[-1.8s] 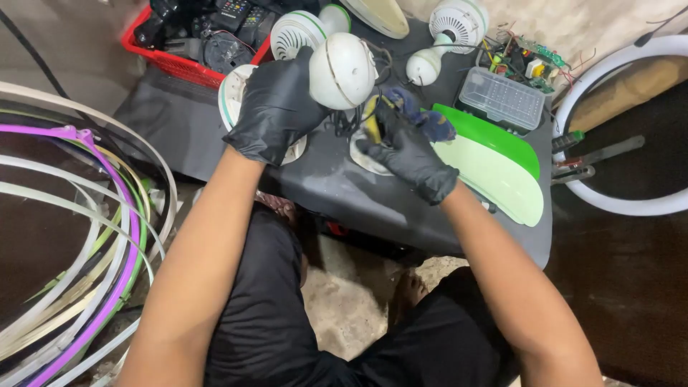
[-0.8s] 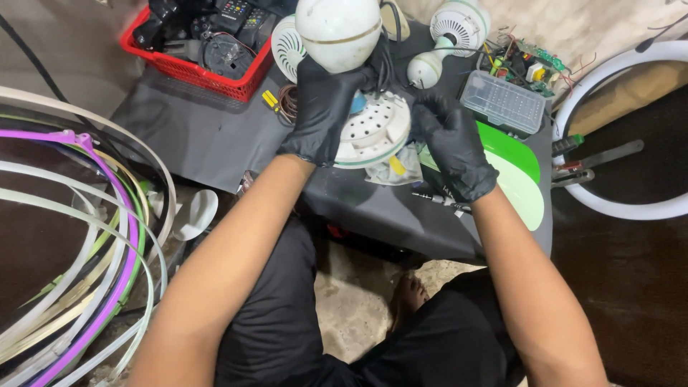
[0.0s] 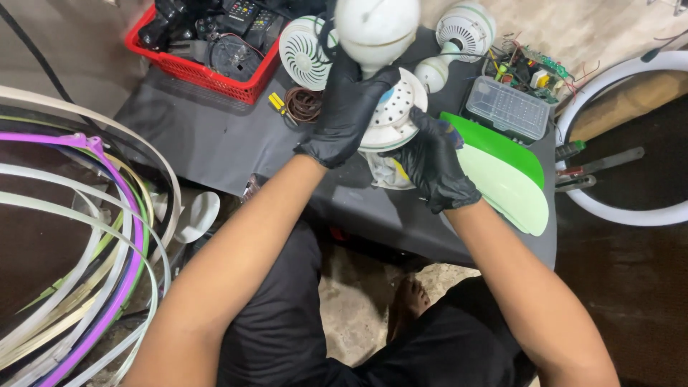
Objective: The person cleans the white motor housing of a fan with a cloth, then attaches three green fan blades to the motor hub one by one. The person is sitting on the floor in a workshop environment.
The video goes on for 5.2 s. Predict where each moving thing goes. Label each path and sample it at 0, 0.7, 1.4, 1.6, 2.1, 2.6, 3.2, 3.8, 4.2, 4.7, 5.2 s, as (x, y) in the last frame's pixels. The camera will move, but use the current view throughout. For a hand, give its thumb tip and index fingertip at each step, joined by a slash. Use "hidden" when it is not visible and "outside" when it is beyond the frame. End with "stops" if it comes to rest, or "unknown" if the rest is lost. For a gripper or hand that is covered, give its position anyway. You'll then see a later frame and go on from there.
white fan motor with blue collar: (382, 73) (345, 31) (340, 37) (340, 37) (432, 59) stops
white fan motor with green stripes: (310, 49) (304, 39) (314, 38) (315, 34) (322, 37) (334, 57) (417, 53) (465, 100) (457, 107) (433, 107) (369, 94)
gray cloth with yellow trim: (390, 172) (390, 172) (390, 172) (390, 172) (390, 172) (390, 172) (390, 172) (390, 172) (390, 172) (390, 172) (387, 158)
left hand: (396, 70)/(377, 36) (321, 56)/(272, 23) (352, 79)/(300, 10) (351, 73)/(300, 7) (352, 65)/(279, 13) (345, 62)/(263, 19) (393, 59)/outside (440, 126)/(404, 55) (436, 125)/(399, 64) (396, 88)/(389, 71) (342, 76)/(339, 74)
right hand: (411, 110)/(394, 95) (422, 75)/(408, 67) (409, 89)/(406, 82) (405, 96)/(402, 89) (440, 108)/(441, 90) (441, 114)/(431, 109) (464, 88)/(426, 94) (472, 79)/(440, 66) (472, 82)/(447, 89) (461, 83)/(452, 71) (381, 150)/(381, 124)

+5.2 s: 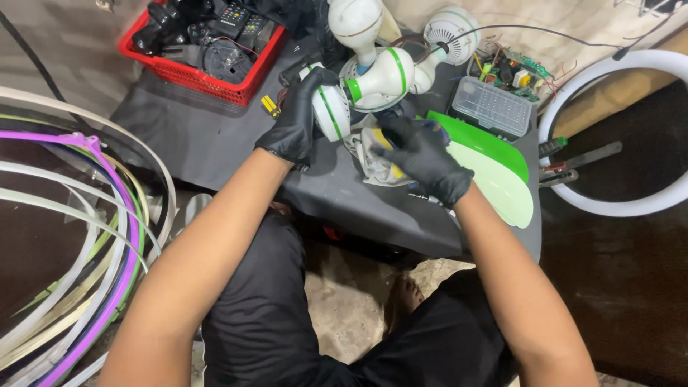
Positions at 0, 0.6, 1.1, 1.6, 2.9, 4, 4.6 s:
white fan motor with green stripes: (355, 91) (354, 97) (361, 109) (366, 103) (366, 101) (377, 107) (383, 123)
gray cloth with yellow trim: (377, 156) (396, 116) (393, 88) (400, 75) (395, 80) (438, 82) (431, 89)
left hand: (331, 77)/(328, 75) (336, 80)/(327, 75) (352, 89)/(337, 67) (355, 86)/(340, 63) (354, 88)/(341, 68) (353, 94)/(360, 96) (375, 132)/(377, 99)
right hand: (371, 149)/(370, 123) (419, 102)/(424, 89) (376, 124)/(375, 95) (404, 120)/(389, 82) (423, 116)/(386, 82) (411, 98)/(455, 62) (412, 110)/(437, 74)

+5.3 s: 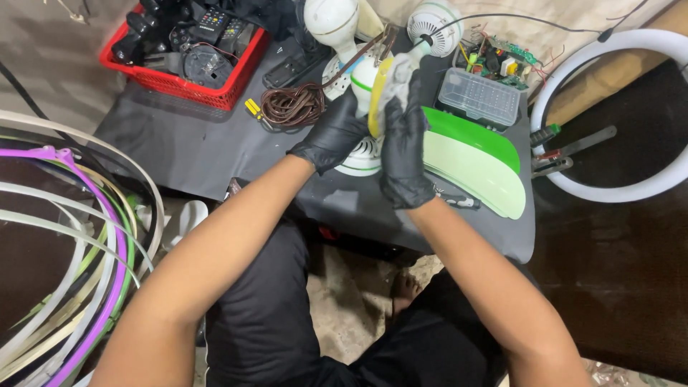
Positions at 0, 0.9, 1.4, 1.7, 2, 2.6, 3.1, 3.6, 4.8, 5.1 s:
white fan motor with green stripes: (365, 118) (375, 131) (370, 131) (365, 130) (360, 132) (364, 116) (371, 114) (370, 121) (370, 133) (360, 127)
gray cloth with yellow trim: (390, 91) (406, 91) (400, 91) (378, 89) (386, 98) (392, 85) (400, 70) (398, 79) (401, 95) (391, 88)
left hand: (401, 110)/(397, 88) (402, 123)/(401, 90) (381, 132)/(382, 112) (388, 117)/(370, 88) (381, 137)/(386, 94) (380, 104)/(356, 67) (394, 86)/(369, 46) (383, 84)/(360, 61) (396, 82)/(394, 74) (382, 64)/(382, 60)
right hand: (391, 93)/(412, 68) (411, 93)/(421, 64) (408, 83)/(421, 58) (391, 93)/(398, 67) (402, 80)/(409, 57) (394, 101)/(421, 67) (402, 100)/(424, 65) (399, 98)/(422, 64) (414, 95)/(437, 60) (388, 105)/(422, 72)

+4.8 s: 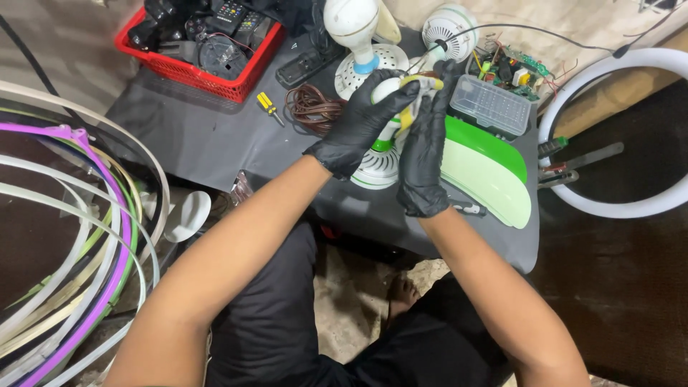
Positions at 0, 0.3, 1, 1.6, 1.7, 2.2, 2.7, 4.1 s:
white fan motor with green stripes: (383, 134) (372, 128) (378, 136) (371, 134) (371, 128) (369, 120) (366, 119) (361, 124)
gray cloth with yellow trim: (416, 99) (406, 91) (403, 99) (386, 87) (398, 92) (417, 116) (373, 143) (368, 148)
left hand: (413, 85)/(410, 78) (399, 66)/(398, 63) (391, 66)/(404, 62) (357, 49)/(357, 30) (364, 47)/(370, 37) (364, 43)/(370, 41) (385, 78)/(367, 66) (372, 84)/(359, 71)
right hand: (429, 99)/(455, 65) (401, 108)/(438, 77) (403, 94)/(442, 60) (398, 109)/(421, 59) (417, 105)/(432, 57) (440, 99)/(444, 82) (377, 138)/(370, 121) (376, 156)/(367, 147)

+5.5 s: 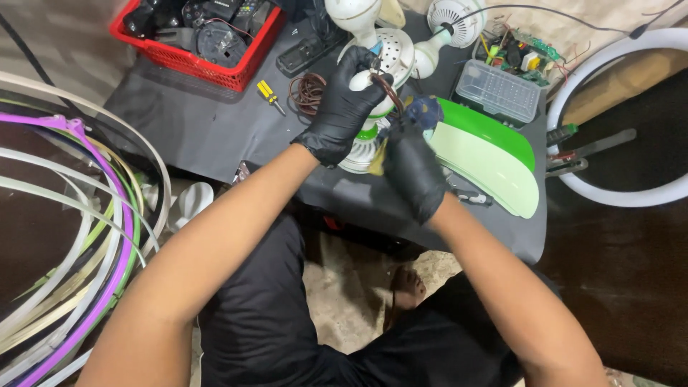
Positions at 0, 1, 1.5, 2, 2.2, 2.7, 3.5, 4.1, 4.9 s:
gray cloth with yellow trim: (381, 159) (406, 171) (410, 173) (417, 171) (363, 178) (416, 170) (380, 177) (380, 179) (387, 177)
left hand: (390, 78)/(381, 62) (394, 78)/(386, 61) (398, 82)/(385, 68) (400, 88)/(388, 65) (399, 84)/(386, 71) (400, 86)/(385, 71) (398, 90)/(383, 70) (393, 79)/(375, 69) (390, 76)/(370, 40)
right hand: (388, 138)/(377, 115) (326, 188)/(370, 167) (342, 185)/(372, 146) (391, 140)/(384, 130) (398, 146)/(389, 139) (360, 169)/(366, 176) (396, 143)/(387, 143) (375, 141)/(373, 109) (396, 133)/(385, 136)

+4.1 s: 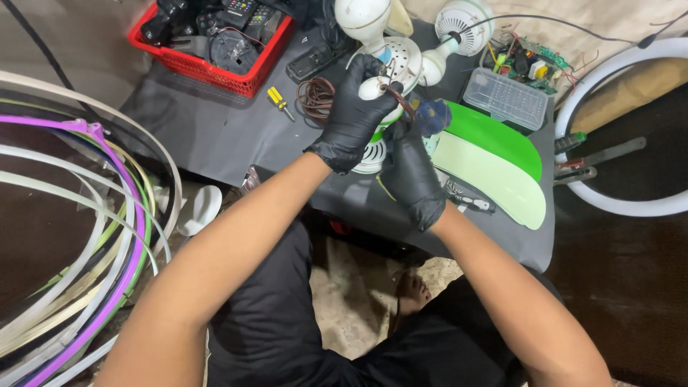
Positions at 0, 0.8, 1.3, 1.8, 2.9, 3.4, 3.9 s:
gray cloth with yellow trim: (386, 185) (393, 183) (380, 189) (376, 189) (371, 193) (389, 182) (371, 193)
left hand: (400, 87)/(382, 77) (397, 84)/(378, 49) (394, 84)/(377, 70) (389, 77)/(372, 74) (382, 78)/(357, 43) (388, 78)/(377, 50) (380, 75)/(367, 47)
right hand: (382, 147)/(380, 116) (403, 139)/(392, 143) (383, 157)/(366, 155) (355, 163)/(339, 153) (356, 150)/(351, 150) (404, 138)/(389, 131) (367, 159)/(355, 154)

